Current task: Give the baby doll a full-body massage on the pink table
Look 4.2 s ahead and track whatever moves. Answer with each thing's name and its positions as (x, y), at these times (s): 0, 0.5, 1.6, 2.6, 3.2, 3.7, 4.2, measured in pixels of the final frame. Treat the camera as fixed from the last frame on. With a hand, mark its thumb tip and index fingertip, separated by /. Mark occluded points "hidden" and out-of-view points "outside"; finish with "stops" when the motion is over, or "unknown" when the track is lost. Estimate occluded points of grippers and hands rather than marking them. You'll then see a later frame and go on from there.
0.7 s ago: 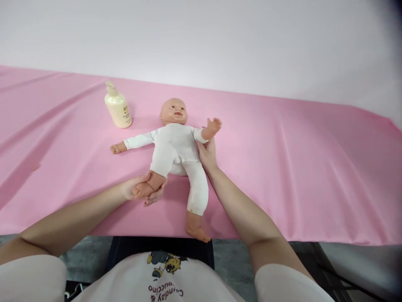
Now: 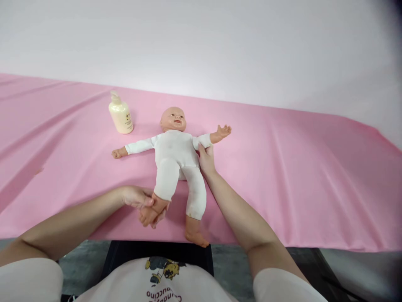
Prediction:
left hand: (152, 201)/(163, 212) (150, 191)/(162, 209) (154, 197)/(165, 210) (148, 227)/(163, 230) (147, 157)/(156, 179) (143, 213)/(160, 221) (150, 169)/(160, 188)
right hand: (199, 143)/(201, 139) (195, 145)/(197, 139) (194, 146)/(197, 140) (198, 145)/(198, 139) (193, 149)/(188, 143) (200, 143)/(200, 140) (194, 147)/(192, 140)

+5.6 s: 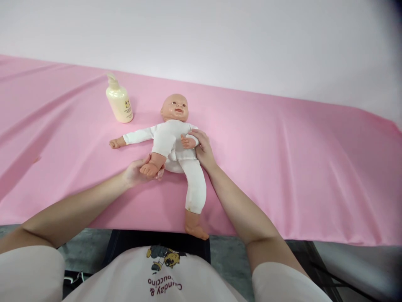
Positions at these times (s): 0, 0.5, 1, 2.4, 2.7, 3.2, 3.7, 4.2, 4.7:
left hand: (150, 152)/(162, 168) (130, 223)/(150, 227) (141, 157)/(153, 176) (139, 159)/(151, 180) (144, 143)/(152, 166) unknown
right hand: (194, 141)/(188, 135) (201, 135)/(200, 129) (199, 136)/(199, 128) (197, 136)/(197, 129) (195, 141)/(189, 134) (196, 138)/(196, 129) (200, 136)/(200, 132) (195, 141)/(187, 136) (197, 137)/(196, 129)

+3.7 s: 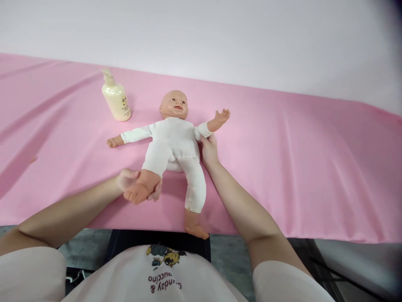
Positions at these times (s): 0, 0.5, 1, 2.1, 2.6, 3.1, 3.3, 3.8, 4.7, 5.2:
left hand: (139, 172)/(151, 190) (148, 154)/(158, 166) (145, 182)/(156, 198) (149, 157)/(161, 174) (151, 195)/(162, 194) unknown
right hand: (199, 134)/(200, 129) (195, 139)/(186, 134) (197, 134)/(196, 127) (194, 139)/(187, 134) (199, 135)/(199, 128) (195, 139)/(189, 134) (194, 141)/(186, 137) (198, 136)/(197, 130) (194, 139)/(187, 136) (201, 134)/(200, 127)

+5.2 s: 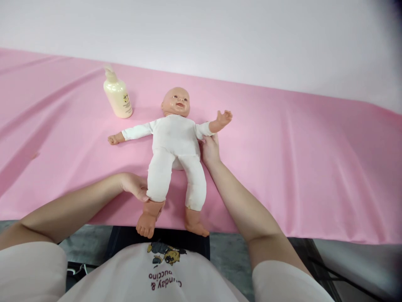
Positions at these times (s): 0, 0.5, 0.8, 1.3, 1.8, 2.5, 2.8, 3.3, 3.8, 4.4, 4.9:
right hand: (202, 132)/(202, 125) (228, 125)/(214, 121) (236, 125)/(234, 120) (216, 126)/(220, 117) (220, 121)/(219, 114) (220, 122)/(211, 119) (220, 121)/(214, 121) (210, 125)/(209, 123) (202, 131)/(204, 124) (204, 129)/(207, 125) (207, 127)/(207, 124)

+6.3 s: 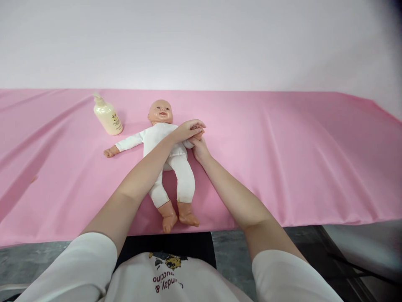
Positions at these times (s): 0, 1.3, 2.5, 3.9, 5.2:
left hand: (200, 130)/(205, 129) (204, 132)/(205, 130) (205, 130)/(201, 132) (201, 133)/(206, 134) (203, 128)/(196, 133)
right hand: (187, 138)/(189, 130) (200, 126)/(191, 129) (187, 138)/(189, 135) (188, 137)/(190, 132) (190, 133)/(190, 130)

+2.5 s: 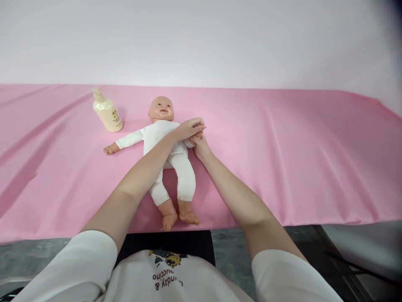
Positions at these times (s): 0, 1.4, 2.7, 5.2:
left hand: (206, 128)/(202, 130) (203, 131)/(207, 132) (205, 126)/(197, 131) (204, 124)/(195, 133)
right hand: (188, 136)/(190, 133) (189, 134)/(190, 130) (191, 131)/(191, 128) (208, 125)/(195, 124)

